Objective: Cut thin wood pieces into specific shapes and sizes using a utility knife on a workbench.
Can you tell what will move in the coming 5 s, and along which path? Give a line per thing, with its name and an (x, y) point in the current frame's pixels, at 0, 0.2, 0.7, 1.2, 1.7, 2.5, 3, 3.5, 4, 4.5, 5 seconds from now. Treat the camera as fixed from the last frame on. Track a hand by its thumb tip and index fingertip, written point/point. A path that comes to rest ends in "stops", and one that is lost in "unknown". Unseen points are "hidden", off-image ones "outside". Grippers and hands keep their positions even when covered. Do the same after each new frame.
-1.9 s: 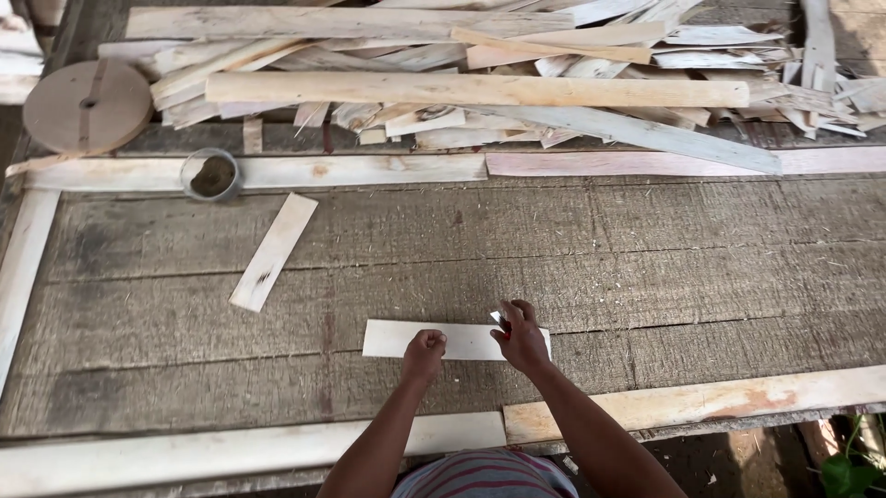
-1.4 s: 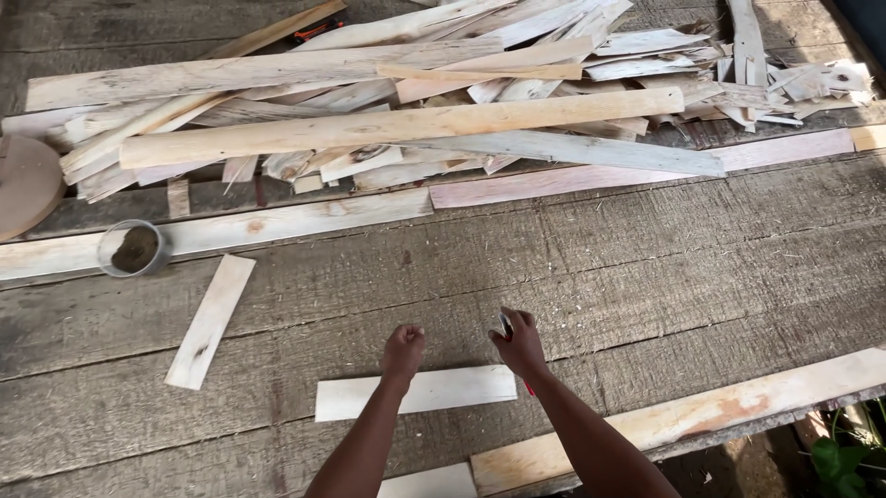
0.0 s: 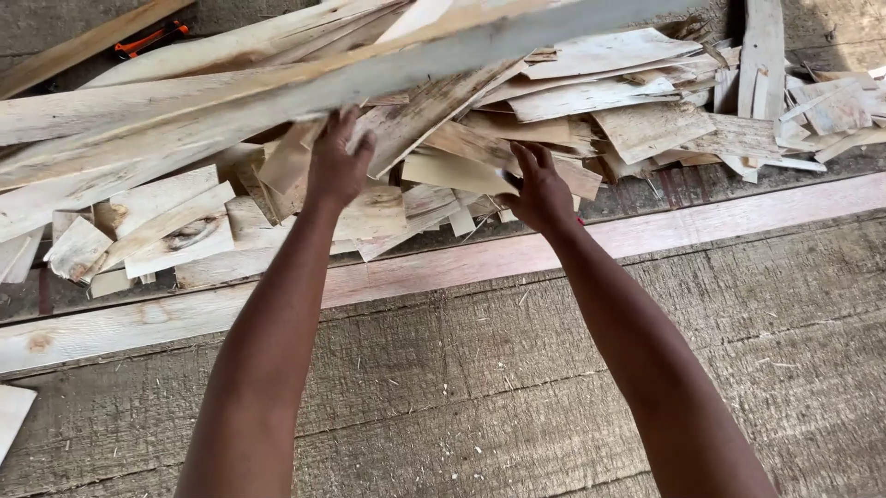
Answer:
red utility knife: (561, 208) (573, 201) (561, 192) (551, 177) (566, 188) (589, 481) outside outside outside (455, 482) outside
wide stained veneer piece: hidden hidden hidden hidden hidden (551, 366) (387, 466) (338, 484) (347, 445) (356, 425) (352, 430)
long grey veneer strip: (443, 55) (496, 71) (509, 84) (519, 69) (512, 71) (485, 130) hidden hidden hidden hidden hidden
long tan veneer strip: (235, 94) (305, 91) (326, 89) (340, 74) (332, 84) outside stops
brown veneer slat: (491, 149) (491, 149) (491, 149) (491, 149) (491, 149) (509, 261) (486, 385) stops
left hand: (377, 136)/(360, 107) (413, 191)/(368, 127) (377, 163)/(382, 143) (373, 150)/(370, 139) (374, 155)/(374, 149) (443, 403)/(431, 385) (386, 485)/(379, 462) outside/(402, 482) (388, 468)/(370, 420) (402, 432)/(394, 376) outside
right hand: (498, 201)/(514, 145) (494, 196)/(513, 153) (564, 147)/(566, 153) (556, 128)/(565, 147) (567, 148)/(575, 144) (611, 434)/(622, 438) outside outside outside/(451, 489) (431, 468)/(453, 455) outside

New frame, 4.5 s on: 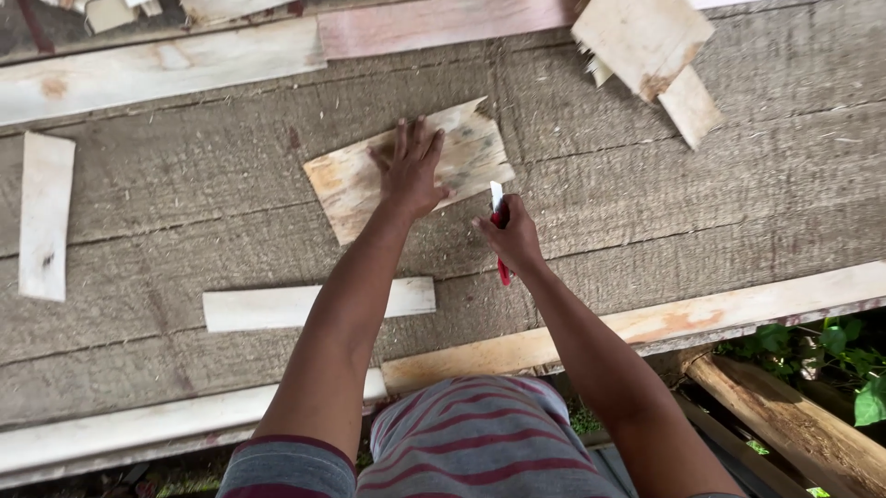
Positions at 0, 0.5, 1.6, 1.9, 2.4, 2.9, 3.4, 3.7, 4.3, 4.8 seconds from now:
red utility knife: (500, 232) (407, 290) (477, 321) (495, 293) (513, 266) (512, 263) (513, 267) (502, 286) (505, 333) (493, 323)
pale straight veneer strip: (312, 304) (310, 309) (370, 257) (398, 198) (430, 132) (424, 140) (438, 156) (449, 194) (449, 213) (446, 201)
left hand: (450, 186)/(441, 129) (244, 310)/(230, 300) (350, 233)/(350, 232) (398, 197)/(387, 186) (394, 122)/(397, 114) (393, 130)/(394, 121) (403, 144)/(411, 128) (423, 171)/(434, 145) (410, 154)/(416, 150) (410, 156)/(421, 149)
right hand: (477, 219)/(497, 211) (402, 300)/(406, 277) (453, 302)/(464, 291) (468, 271)/(479, 254) (491, 236)/(500, 220) (488, 240)/(499, 222) (489, 244)/(498, 225) (479, 267)/(473, 238) (470, 294)/(461, 262) (462, 288)/(450, 235)

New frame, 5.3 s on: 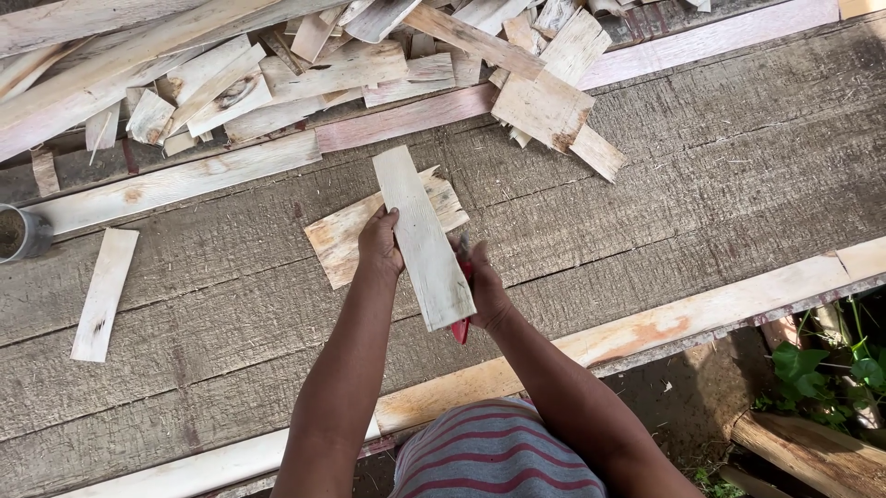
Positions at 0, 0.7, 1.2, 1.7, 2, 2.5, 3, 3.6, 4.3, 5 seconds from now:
red utility knife: (462, 288) (464, 289) (465, 287) (498, 281) (479, 282) (490, 281) (482, 273) (482, 281) (494, 289) (489, 291)
pale straight veneer strip: (422, 238) (426, 231) (426, 226) (406, 261) (404, 240) (429, 209) (429, 213) (432, 226) stops
left hand: (395, 207)/(389, 199) (398, 208)/(402, 197) (400, 208)/(407, 198) (397, 245)/(410, 243) (406, 230)/(423, 235) (443, 219)/(411, 171) (444, 225)/(417, 186) (448, 241)/(419, 198) (448, 248)/(417, 203) (450, 248)/(418, 204)
right hand: (483, 238)/(436, 236) (448, 246)/(447, 232) (444, 235)/(441, 227) (478, 266)/(492, 255) (463, 288)/(470, 285) (473, 271)/(476, 269) (471, 273)/(476, 271) (478, 287)/(483, 284) (485, 292)/(491, 285) (490, 297)/(492, 292)

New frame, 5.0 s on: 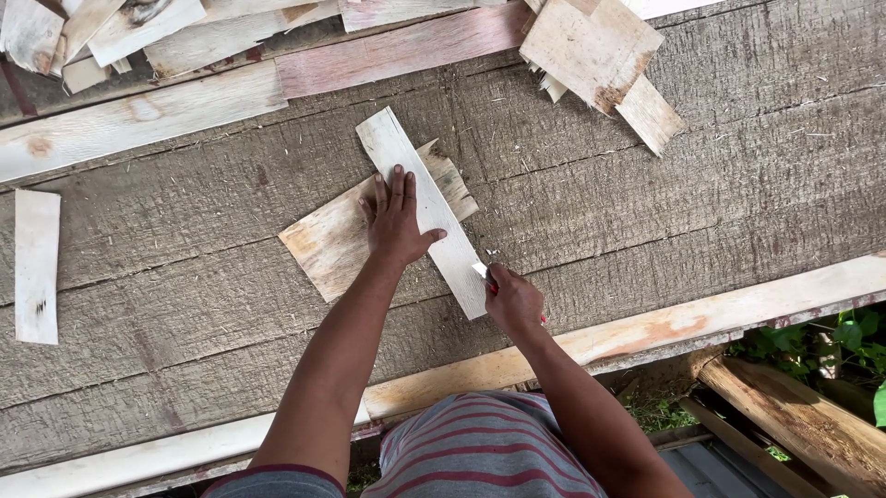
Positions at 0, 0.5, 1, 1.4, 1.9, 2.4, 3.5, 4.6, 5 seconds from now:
red utility knife: (489, 279) (498, 259) (438, 180) (430, 169) (430, 170) (462, 229) (436, 175) (444, 192) (456, 207)
right hand: (489, 286)/(491, 282) (485, 250)/(492, 235) (431, 194)/(442, 190) (427, 187)/(438, 185) (429, 188)/(437, 184) (460, 249)/(469, 248) (434, 192)/(445, 188) (445, 214)/(452, 209) (457, 229)/(464, 223)

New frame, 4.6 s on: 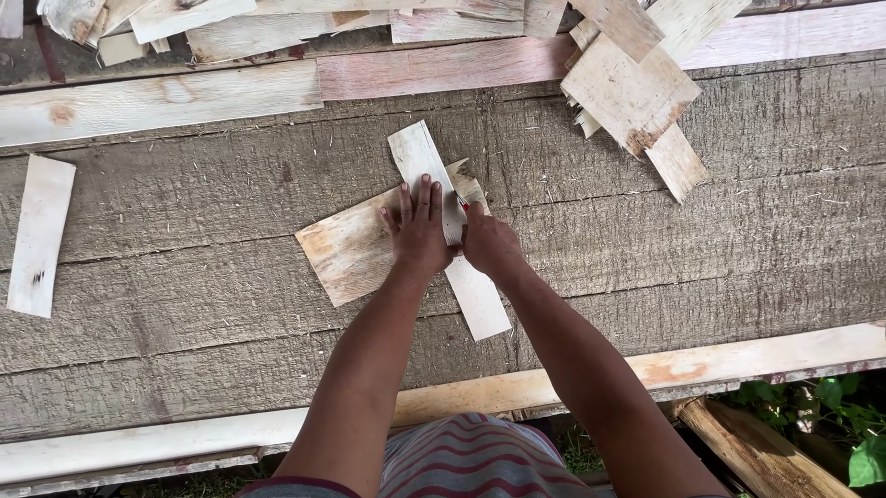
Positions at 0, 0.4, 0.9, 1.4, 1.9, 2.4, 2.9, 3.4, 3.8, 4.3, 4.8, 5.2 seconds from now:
red utility knife: (465, 209) (475, 225) (485, 258) (499, 271) (455, 187) (457, 198) (469, 218) (483, 247) (487, 264) (477, 215) (452, 183) (468, 215)
right hand: (463, 231)/(471, 226) (473, 247)/(481, 242) (483, 276)/(489, 268) (492, 288)/(502, 278) (451, 205)/(462, 202) (460, 221)/(465, 216) (465, 248)/(475, 238) (482, 270)/(484, 266) (489, 290)/(491, 280) (477, 236)/(484, 232) (453, 203)/(461, 197) (460, 247)/(472, 231)

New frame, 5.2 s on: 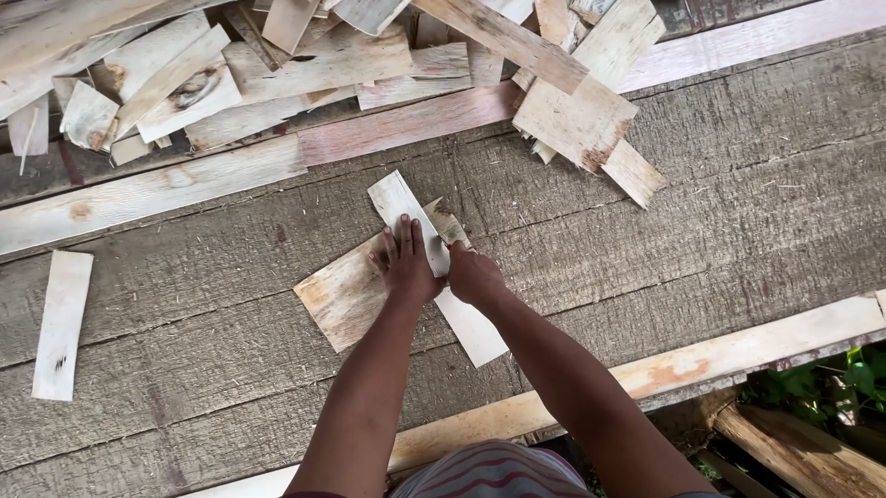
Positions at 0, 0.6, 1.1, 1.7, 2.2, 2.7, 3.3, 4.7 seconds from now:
red utility knife: (450, 248) (479, 295) (501, 270) (481, 247) (480, 194) (475, 74) (444, 275) (470, 338)
pale straight veneer strip: (438, 268) (437, 269) (433, 273) (433, 278) (431, 277) (431, 277) (425, 270) (468, 243)
wide stained veneer piece: (378, 278) (378, 278) (360, 295) (353, 300) (353, 300) (353, 300) (357, 312) (361, 363)
small jagged veneer offcut: hidden (455, 239) (455, 239) (445, 236) (442, 167) outside hidden hidden
left hand: (447, 282)/(413, 223) (451, 283)/(414, 225) (442, 294)/(407, 236) (455, 267)/(442, 243) (425, 165)/(425, 147) (411, 92)/(409, 65) (386, 302)/(359, 259) (390, 385)/(374, 326)
right hand: (447, 278)/(457, 262) (483, 322)/(483, 309) (484, 278)/(500, 270) (462, 250)/(475, 245) (457, 183)/(476, 179) (453, 55)/(478, 58) (427, 304)/(450, 280) (451, 346)/(472, 339)

